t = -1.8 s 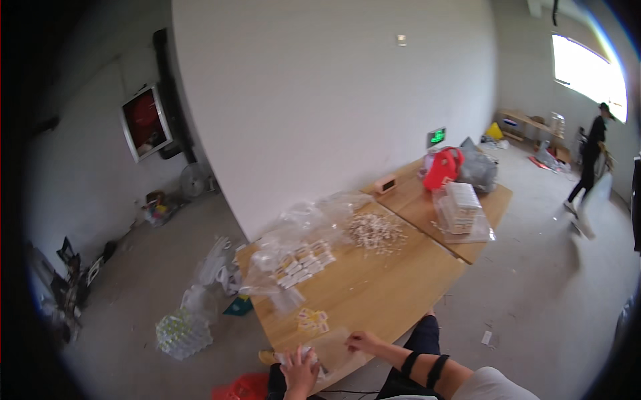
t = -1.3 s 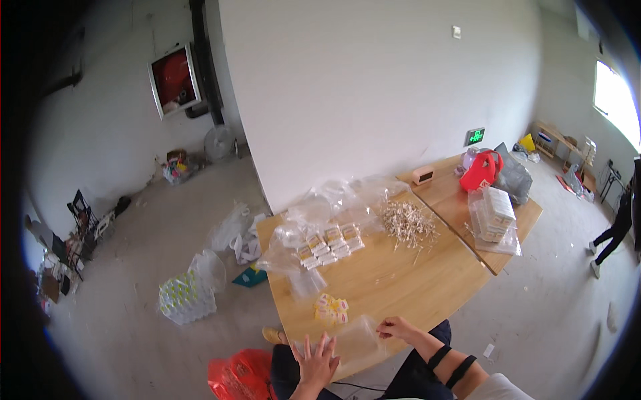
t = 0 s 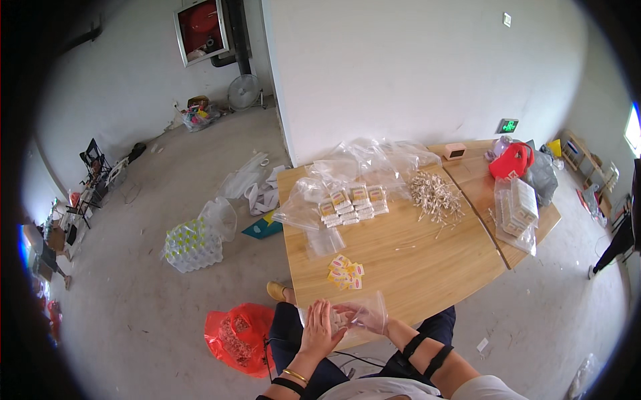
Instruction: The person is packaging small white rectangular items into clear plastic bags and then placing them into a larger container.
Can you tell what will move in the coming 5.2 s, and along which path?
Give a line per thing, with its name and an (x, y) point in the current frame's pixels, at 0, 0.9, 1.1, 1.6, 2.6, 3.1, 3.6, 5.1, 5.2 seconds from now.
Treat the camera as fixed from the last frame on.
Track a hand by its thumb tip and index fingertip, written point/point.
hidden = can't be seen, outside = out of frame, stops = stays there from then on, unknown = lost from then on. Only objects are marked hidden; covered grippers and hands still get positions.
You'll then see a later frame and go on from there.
small packet of cotton swabs: (376, 195) (376, 195) (376, 195) (376, 195) (373, 192) (401, 245) (404, 308) (350, 314) (349, 313)
left hand: (346, 328)/(330, 303) (347, 327)/(337, 304) (347, 327)/(338, 305) (346, 328)/(339, 307) (353, 332)/(343, 310) (348, 332)/(339, 309) (343, 329)/(334, 306) (350, 333)/(346, 305) (350, 333)/(346, 305)
right hand: (346, 320)/(335, 307) (346, 307)/(338, 308) (349, 307)/(341, 308) (393, 288)/(388, 295) (353, 197)/(368, 194) (403, 250)/(408, 237) (398, 306)/(401, 295) (339, 325)/(336, 307) (339, 324)/(337, 306)

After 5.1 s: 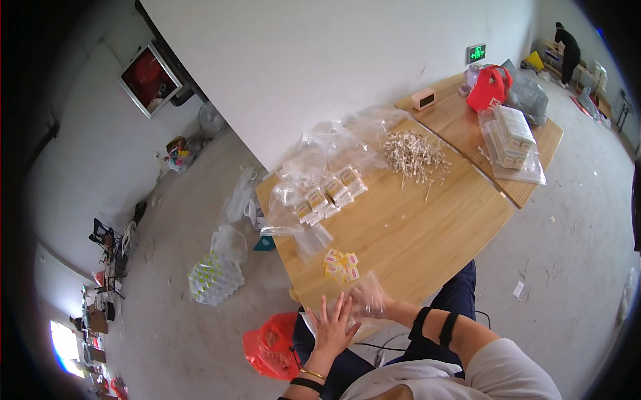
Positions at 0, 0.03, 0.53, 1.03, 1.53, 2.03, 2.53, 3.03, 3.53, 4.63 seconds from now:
large clear zip bag: (349, 308) (348, 307) (346, 308) (358, 309) (364, 307) (363, 306) (358, 305) (351, 307) (343, 319) (340, 324)
small packet of cotton swabs: (344, 199) (344, 199) (344, 199) (344, 199) (353, 193) (408, 235) (408, 267) (372, 306) (356, 319) (348, 328)
left hand: (361, 324)/(349, 298) (361, 324)/(349, 298) (364, 322)/(353, 299) (368, 321)/(354, 300) (374, 320)/(362, 299) (368, 318)/(356, 297) (364, 316)/(354, 296) (365, 318)/(352, 296) (377, 337)/(362, 311) (355, 334)/(346, 327)
right hand: (353, 317)/(345, 300) (353, 316)/(347, 299) (363, 301)/(355, 285) (376, 219)/(380, 223) (346, 186)/(361, 182) (417, 241)/(423, 233) (411, 274)/(418, 259) (376, 313)/(372, 305) (360, 330)/(348, 318) (354, 328)/(348, 318)

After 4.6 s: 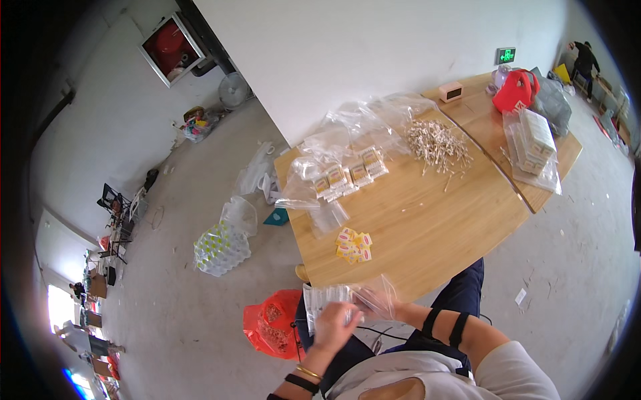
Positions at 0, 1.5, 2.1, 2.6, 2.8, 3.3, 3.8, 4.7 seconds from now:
large clear zip bag: (346, 305) (350, 302) (359, 297) (361, 302) (357, 299) (358, 296) (348, 297) (343, 295)
small packet of cotton swabs: (359, 174) (359, 174) (359, 174) (361, 165) (370, 192) (418, 253) (369, 290) (363, 288)
left hand: (361, 316)/(352, 308) (359, 313)/(354, 288) (369, 312)/(358, 291) (372, 312)/(361, 290) (366, 312)/(357, 291) (364, 308)/(354, 286) (364, 309)/(349, 283) (369, 311)/(365, 286)
right hand: (358, 311)/(354, 300) (369, 303)/(356, 295) (348, 181)/(357, 180) (344, 175)/(360, 172) (367, 193)/(380, 188) (426, 264)/(429, 245) (369, 290)/(359, 284) (365, 290)/(361, 289)

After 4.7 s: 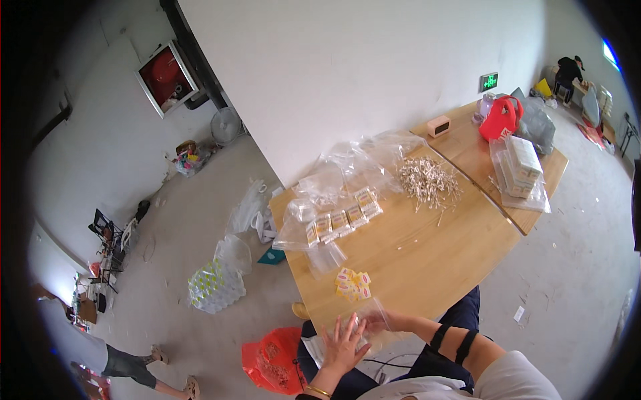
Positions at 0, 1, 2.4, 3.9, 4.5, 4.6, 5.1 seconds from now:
large clear zip bag: (346, 332) (339, 347) (356, 333) (337, 343) (340, 343) (340, 344) (341, 349)
small packet of cotton swabs: (311, 234) (308, 230) (408, 288) (364, 343) (364, 349) stops
left hand: (372, 346)/(366, 322) (381, 346)/(372, 328) (375, 339)/(368, 320) (381, 359)/(371, 363) (366, 367)/(358, 355) (356, 362)/(345, 334) (363, 356)/(345, 329)
right hand: (367, 326)/(362, 325) (316, 236)/(321, 245) (415, 299)/(421, 282) (364, 353)/(356, 343) (361, 354)/(359, 344) (363, 351)/(361, 341) (360, 356)/(358, 348)

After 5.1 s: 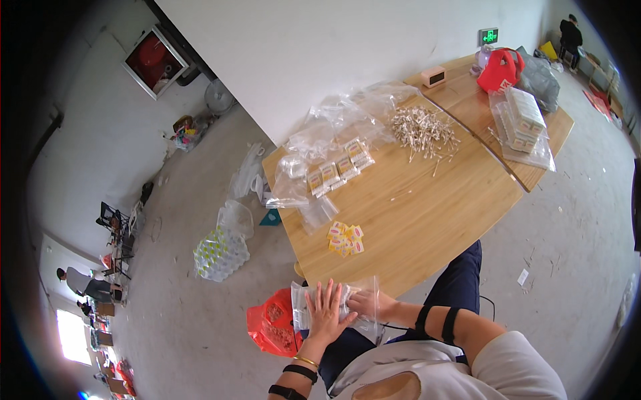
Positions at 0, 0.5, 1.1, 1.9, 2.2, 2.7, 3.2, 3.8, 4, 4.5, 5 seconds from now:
large clear zip bag: (335, 307) (340, 294) (341, 295) (345, 297) (348, 292) (347, 294) (344, 296) (344, 294) (342, 294) stops
small packet of cotton swabs: (359, 311) (373, 298) hidden hidden hidden hidden hidden hidden hidden hidden hidden
small packet of cotton swabs: (354, 148) (354, 148) (354, 148) (354, 148) (354, 148) (361, 139) (417, 239) (374, 280) (364, 280) (364, 282) hidden
left hand: (357, 315)/(339, 285) (361, 291)/(340, 269) (363, 297)/(343, 273) (363, 296)/(357, 275) (369, 296)/(359, 274) (372, 296)/(361, 274) (364, 295)/(357, 274) (362, 292)/(351, 269) (365, 293)/(351, 270) (367, 295)/(355, 271) (372, 293)/(364, 267)
right hand: (356, 314)/(353, 306) (360, 287)/(363, 275) (361, 291)/(358, 280) (379, 234)/(380, 235) (370, 158)/(380, 152) (362, 145)/(373, 150) (422, 249)/(423, 234) (370, 280)/(367, 274) (362, 284)/(353, 278) (368, 289)/(367, 274) (368, 286)/(367, 274)

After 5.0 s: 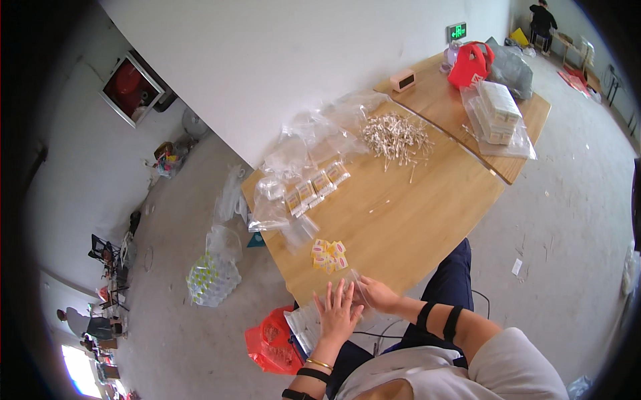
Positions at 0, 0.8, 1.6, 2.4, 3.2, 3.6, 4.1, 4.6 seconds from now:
large clear zip bag: (327, 312) (333, 313) (331, 316) (332, 312) (326, 318) (336, 304) (319, 299) (325, 297)
small packet of cotton swabs: (338, 173) (338, 173) (365, 206) (364, 303) (350, 309) hidden hidden hidden
left hand: (361, 307)/(350, 283) (362, 310)/(349, 287) (366, 312)/(353, 290) (360, 304)/(348, 283) (373, 313)/(367, 316) (307, 297)/(313, 310) (287, 286)/(290, 297) (292, 292)/(284, 296)
right hand: (356, 299)/(354, 288) (362, 245)/(361, 244) (374, 209)/(383, 197) (367, 309)/(362, 300) (359, 314)/(353, 311) (338, 314)/(353, 303) (325, 308)/(330, 294) (330, 272)/(335, 257)

